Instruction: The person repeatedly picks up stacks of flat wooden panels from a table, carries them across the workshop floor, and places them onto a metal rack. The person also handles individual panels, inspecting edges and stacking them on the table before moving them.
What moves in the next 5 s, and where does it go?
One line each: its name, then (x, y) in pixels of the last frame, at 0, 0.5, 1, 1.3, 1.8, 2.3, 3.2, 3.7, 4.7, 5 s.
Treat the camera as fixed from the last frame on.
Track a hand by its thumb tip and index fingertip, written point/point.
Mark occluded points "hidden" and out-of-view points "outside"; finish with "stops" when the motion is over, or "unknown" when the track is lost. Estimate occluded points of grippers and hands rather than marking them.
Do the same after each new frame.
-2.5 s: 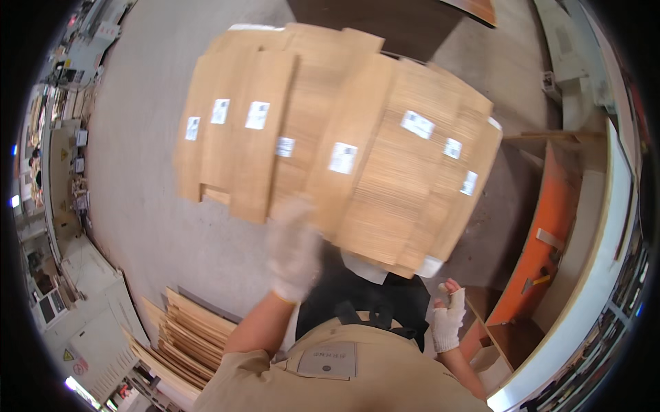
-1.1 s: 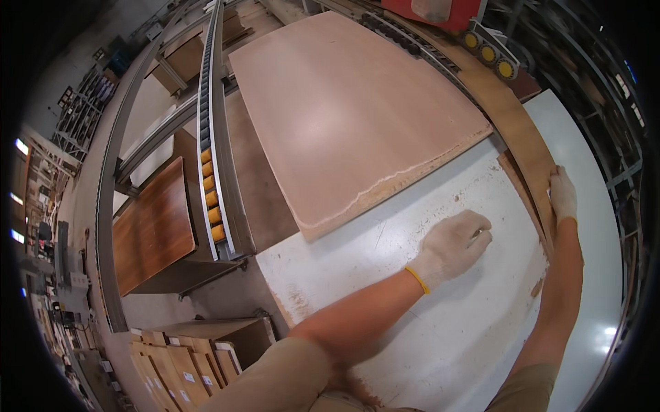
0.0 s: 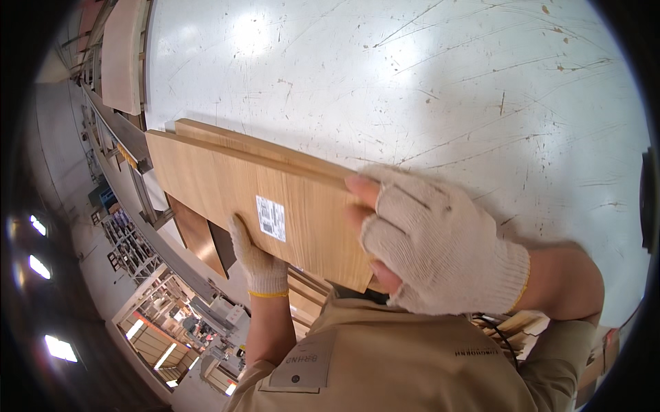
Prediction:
wide oak panel with white label: (270, 152) (286, 179) (300, 231) (302, 292) (288, 361) (290, 318) stops
long oak panel with white label: (253, 201) (266, 224) (274, 273) (292, 323) (308, 342) (339, 353) (293, 329) (302, 298) (292, 303) (293, 304)
left hand: (229, 216)/(247, 190) (253, 241)/(263, 206) (275, 285)/(274, 248) (296, 328)/(287, 299) (321, 350)/(315, 334) (348, 366)/(345, 358) (313, 336)/(309, 327) (318, 320)/(318, 312) (330, 317)/(338, 313) (329, 319)/(337, 315)
right hand: (387, 259)/(368, 220) (433, 274)/(395, 266) (380, 322)/(344, 261) (361, 344)/(333, 308) (302, 348)/(299, 337) (293, 306)/(290, 301) (303, 320)/(308, 315) (307, 278)/(313, 270) (295, 286)/(302, 277) (296, 288)/(304, 278)

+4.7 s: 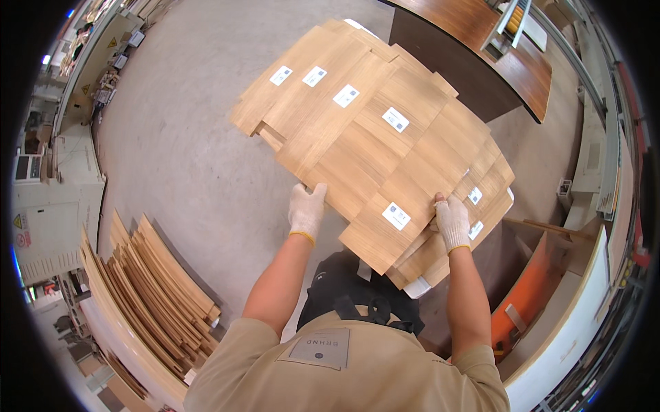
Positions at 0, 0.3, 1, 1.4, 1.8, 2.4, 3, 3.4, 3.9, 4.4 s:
long oak panel with white label: (425, 180) (424, 181) (412, 176) stops
cart stacked with oak panels: (371, 154) (371, 154) (375, 137) (376, 138) (373, 137) (369, 135) (368, 134) (369, 135) (367, 132) (365, 127)
left hand: (325, 187)/(312, 190) (324, 188)/(310, 187) (260, 75)/(256, 80) (286, 71)/(280, 76) (292, 73)/(285, 74) (299, 76)/(287, 71) (295, 75)/(286, 68) (299, 73)/(287, 65) (295, 68)/(284, 61) (286, 65)/(273, 61)
right hand: (440, 194)/(441, 207) (438, 195)/(438, 208) (472, 251)/(476, 247) (479, 258)/(478, 253) (482, 251)/(473, 248) (467, 250)/(458, 242) (470, 243)/(461, 236) (465, 247)/(463, 247) (464, 246)/(464, 242) (473, 234)/(479, 230)

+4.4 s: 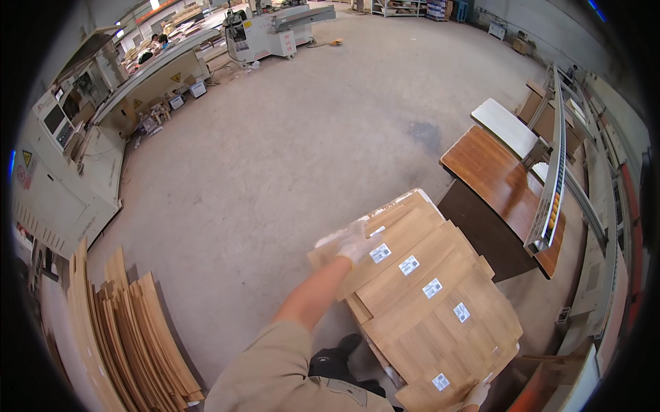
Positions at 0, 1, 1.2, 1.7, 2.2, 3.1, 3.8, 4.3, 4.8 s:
cart stacked with oak panels: (425, 301) (389, 293) stops
narrow oak panel with white label: hidden hidden hidden hidden hidden hidden (589, 373) (580, 381) (562, 402)
left hand: (381, 238)/(364, 223) outside/(456, 408) outside/(477, 408) (551, 400)/(555, 389) (569, 392)/(571, 385) (567, 387)/(572, 382) unknown
right hand: (486, 379)/(491, 375) outside outside outside/(550, 399) (584, 382)/(585, 374) unknown

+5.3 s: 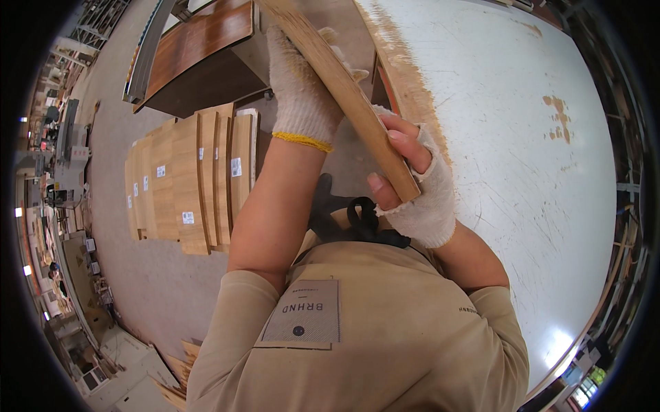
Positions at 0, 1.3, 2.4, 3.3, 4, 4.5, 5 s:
narrow oak panel with white label: (338, 88) (286, 109) (282, 107) (301, 115) (260, 160) (154, 296) (142, 345)
left hand: (266, 34)/(329, 33) (268, 57)/(320, 37) (250, 60)/(304, 42) (247, 66)/(307, 51) (224, 116)/(272, 103) (152, 266)/(168, 250) (164, 324)/(161, 320)
right hand: (373, 176)/(382, 132) (353, 222)/(336, 177) (343, 206)/(328, 196) (352, 211)/(366, 198) (322, 249)/(328, 238) (212, 333)/(202, 318) (186, 348)/(174, 346)

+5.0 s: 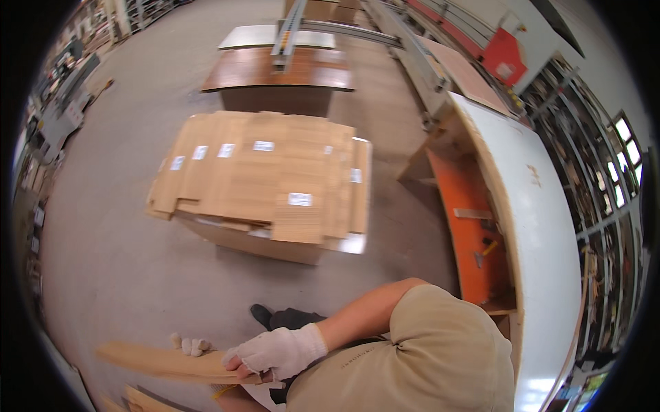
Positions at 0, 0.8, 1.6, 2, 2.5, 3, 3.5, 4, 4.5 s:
narrow oak panel with white label: (175, 364) (52, 254) (84, 82) (124, 42) (160, 18) outside outside outside outside
left hand: (175, 344)/(178, 334) (58, 261)/(57, 248) (83, 86)/(88, 77) (123, 47)/(129, 42) (158, 23)/(163, 21) (191, 3)/(195, 1) outside outside outside
right hand: (263, 377)/(244, 374) (68, 238)/(58, 233) (92, 79)/(90, 76) (129, 45)/(128, 39) (166, 16)/(167, 12) outside outside outside outside

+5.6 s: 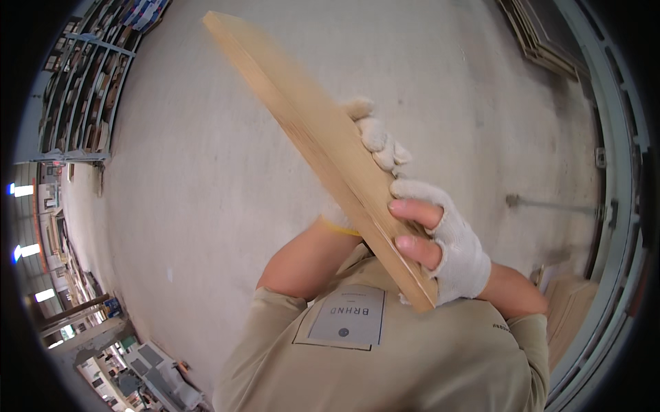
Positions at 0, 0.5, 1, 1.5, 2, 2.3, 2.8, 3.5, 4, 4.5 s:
narrow oak panel with white label: (325, 154) outside outside outside hidden hidden hidden hidden hidden hidden
left hand: (326, 132)/(365, 101) outside outside unknown
right hand: (396, 277)/(383, 248) outside outside outside unknown

